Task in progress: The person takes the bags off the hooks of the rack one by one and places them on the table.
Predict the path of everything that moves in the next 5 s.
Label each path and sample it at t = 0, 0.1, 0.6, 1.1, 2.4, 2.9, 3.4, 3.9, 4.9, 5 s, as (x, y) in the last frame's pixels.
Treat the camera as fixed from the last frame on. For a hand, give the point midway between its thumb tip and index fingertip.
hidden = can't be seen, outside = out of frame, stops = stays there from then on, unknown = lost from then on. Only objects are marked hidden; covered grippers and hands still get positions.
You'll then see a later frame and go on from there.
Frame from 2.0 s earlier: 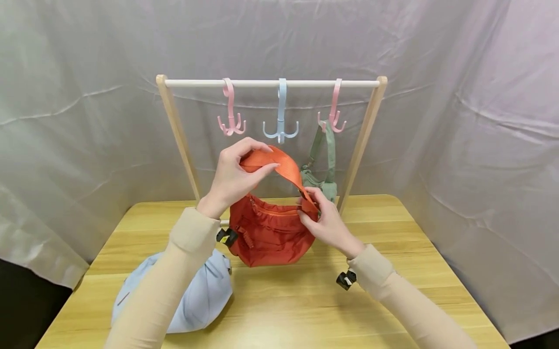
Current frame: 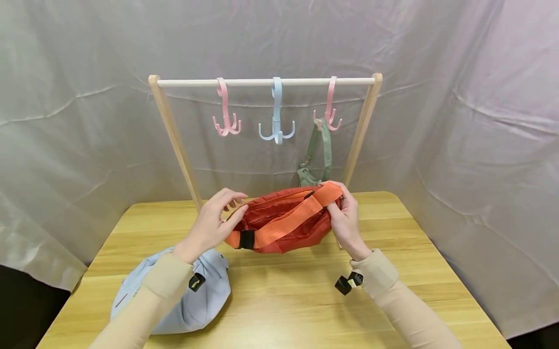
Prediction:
red-orange waist bag: (283, 221) (283, 222) (285, 228) (284, 228) (285, 258) (284, 267) (284, 274) (283, 279) (274, 283) (273, 284)
left hand: (250, 205) (248, 204) (248, 223) (250, 230) (252, 251) (249, 260) (246, 261) (241, 260) (239, 259) (246, 261)
right hand: (325, 188) (325, 188) (330, 189) (328, 190) (326, 221) (329, 232) (331, 243) (320, 246) (315, 256) (309, 259)

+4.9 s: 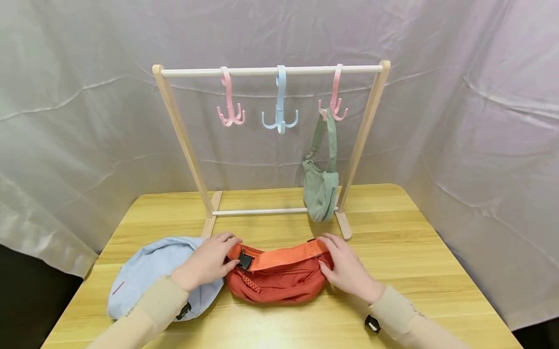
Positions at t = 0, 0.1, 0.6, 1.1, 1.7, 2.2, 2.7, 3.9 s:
left hand: (243, 250) (251, 253) (265, 275) (261, 277) (263, 270) (273, 236) (287, 194) (302, 171)
right hand: (319, 249) (313, 251) (293, 270) (295, 275) (294, 270) (302, 241) (319, 195) (329, 137)

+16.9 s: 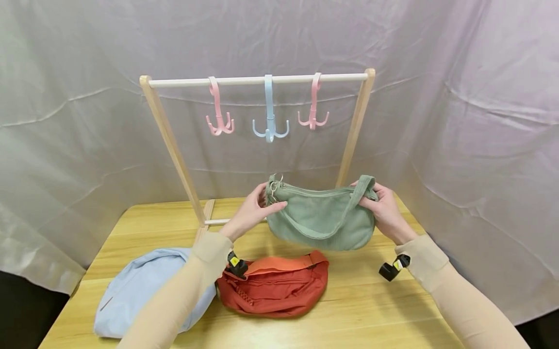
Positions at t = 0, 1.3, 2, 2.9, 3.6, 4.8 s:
green shoulder bag: (321, 218) (326, 242) (359, 255) (365, 268) (368, 268) (376, 272)
left hand: (282, 193) (299, 224) (328, 239) (305, 261) (286, 273) (290, 276)
right hand: (354, 192) (358, 197) (377, 212) (347, 236) (335, 250) (345, 257)

